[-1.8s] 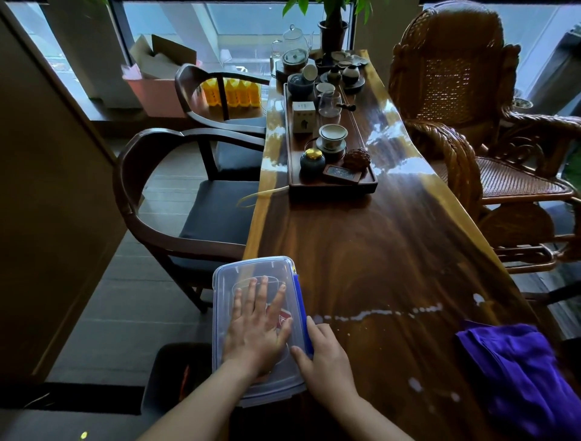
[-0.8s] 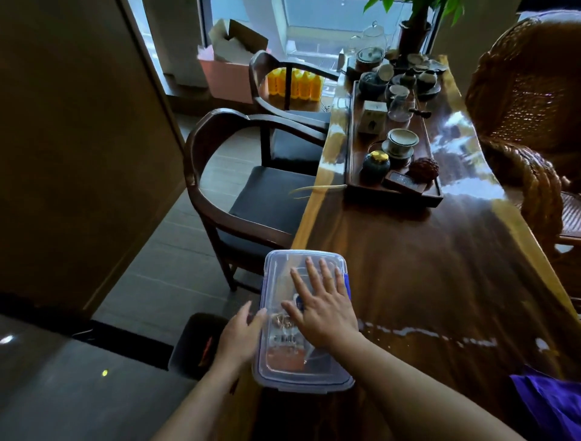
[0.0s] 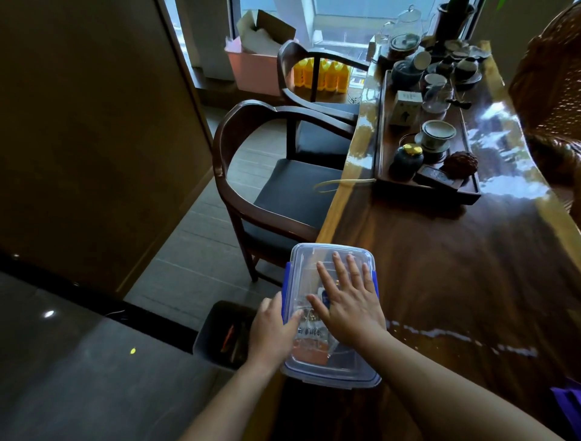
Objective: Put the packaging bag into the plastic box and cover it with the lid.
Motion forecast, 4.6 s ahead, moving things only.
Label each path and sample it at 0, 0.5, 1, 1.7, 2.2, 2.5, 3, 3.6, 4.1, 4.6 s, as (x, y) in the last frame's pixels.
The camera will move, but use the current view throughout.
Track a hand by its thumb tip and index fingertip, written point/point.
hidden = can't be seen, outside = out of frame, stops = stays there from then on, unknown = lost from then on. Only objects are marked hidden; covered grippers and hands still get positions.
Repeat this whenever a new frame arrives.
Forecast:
clear plastic box with blue-latched lid: (331, 315) (331, 316) (329, 315) (352, 277) (387, 249) (396, 248) (401, 242) (416, 217) (419, 211) (421, 209)
left hand: (302, 306)/(293, 296) (306, 303)/(287, 270) (327, 304)/(312, 269) (328, 262)/(295, 234) (367, 252)/(335, 234) (369, 252)/(348, 218) (393, 267)/(395, 230) (413, 238)/(412, 206) (417, 230)/(415, 199) (417, 230)/(417, 193)
right hand: (311, 294)/(322, 260) (315, 289)/(321, 260) (360, 311)/(382, 296) (408, 276)/(415, 268) (445, 233)/(445, 228) (447, 244)/(467, 231) (418, 283)/(421, 255) (440, 248)/(439, 222) (444, 238)/(441, 213) (445, 235)/(451, 206)

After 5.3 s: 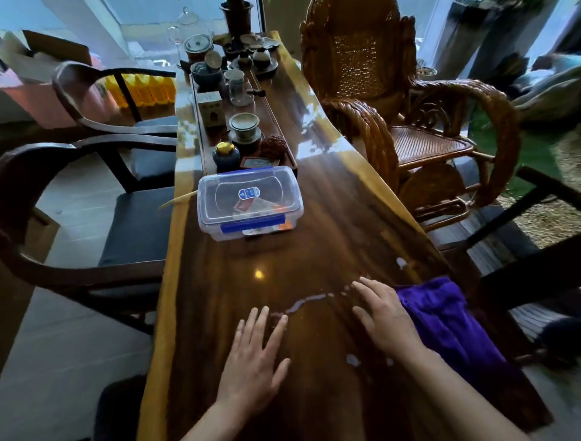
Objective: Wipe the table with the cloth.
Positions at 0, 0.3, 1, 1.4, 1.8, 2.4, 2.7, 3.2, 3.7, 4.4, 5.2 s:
purple cloth: (447, 326) (444, 323) (453, 333) (413, 398) (410, 390) (376, 413) (387, 362) (385, 336) (360, 324) (407, 323) (419, 270)
left hand: (287, 363)/(282, 321) (302, 390)/(291, 350) (302, 395)/(292, 356) (305, 394)/(292, 354) (304, 392)/(292, 353) (301, 398)/(290, 361) (301, 398)/(292, 360) (301, 397)/(293, 360) (300, 398)/(292, 362) (350, 364)/(337, 332) (343, 361)/(332, 335)
right hand: (354, 307)/(355, 281) (404, 316)/(413, 288) (430, 327)/(439, 310) (387, 408)/(394, 377) (376, 387)/(383, 360) (350, 434)/(346, 396) (354, 355)/(361, 329) (355, 330)/(364, 309) (333, 322)/(338, 301) (390, 335)/(384, 307) (394, 261)/(399, 246)

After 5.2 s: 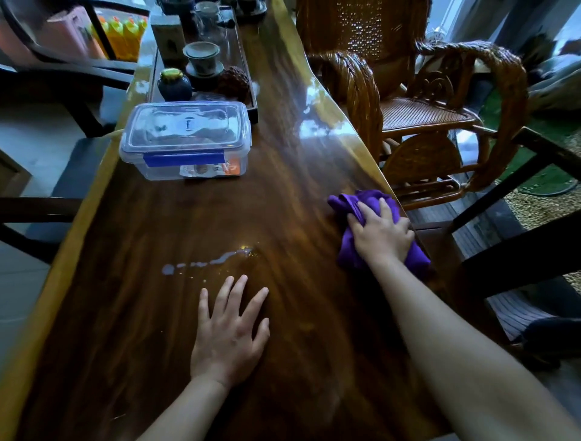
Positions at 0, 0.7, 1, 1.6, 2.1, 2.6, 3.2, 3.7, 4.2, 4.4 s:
purple cloth: (377, 231) (380, 213) (376, 262) (386, 283) (303, 321) (265, 243) (255, 226) (241, 227) (238, 246) (179, 281)
left hand: (264, 322)/(261, 293) (263, 322)/(261, 294) (264, 322)/(261, 294) (264, 321)/(261, 294) (234, 317)/(241, 290) (129, 318)/(119, 285) (126, 322)/(118, 286) (120, 321)/(115, 284) (112, 323)/(120, 295) (107, 322)/(118, 296)
right hand: (348, 217)/(359, 204) (353, 201)/(365, 187) (356, 271)/(357, 243) (368, 285)/(370, 256) (282, 346)/(276, 299) (238, 246)/(246, 227) (223, 226)/(231, 207) (207, 220)/(219, 201) (210, 240)/(217, 216) (145, 300)/(146, 270)

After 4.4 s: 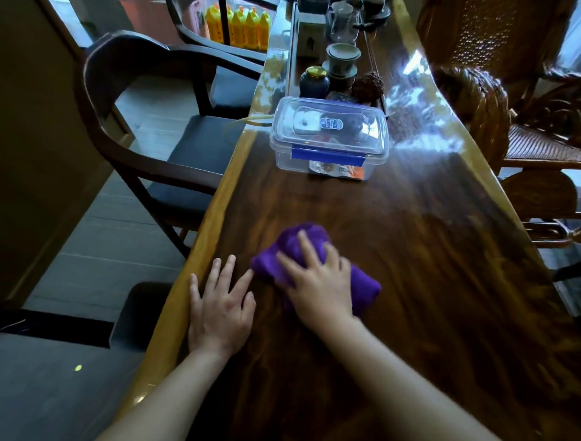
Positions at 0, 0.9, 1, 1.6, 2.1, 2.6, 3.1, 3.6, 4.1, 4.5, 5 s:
purple cloth: (311, 271) (281, 209) (238, 223) (267, 259) (305, 321) (413, 362) (286, 345) (308, 336) (406, 320) (467, 311) (515, 303)
left hand: (252, 293)/(254, 271) (236, 317)/(239, 284) (235, 318)/(239, 286) (233, 316)/(232, 288) (225, 314)/(228, 288) (231, 333)/(231, 299) (256, 347)/(265, 300) (310, 358)/(312, 300) (407, 334)/(414, 283) (472, 324)/(477, 275) (522, 314)/(533, 270)
right hand: (282, 281)/(282, 253) (262, 201)/(263, 184) (215, 223)/(211, 207) (248, 269)/(241, 239) (277, 331)/(282, 291) (387, 359)/(404, 324) (258, 387)/(277, 325) (317, 384)/(320, 325) (417, 358)/(422, 307) (473, 346)/(484, 299) (520, 336)/(536, 294)

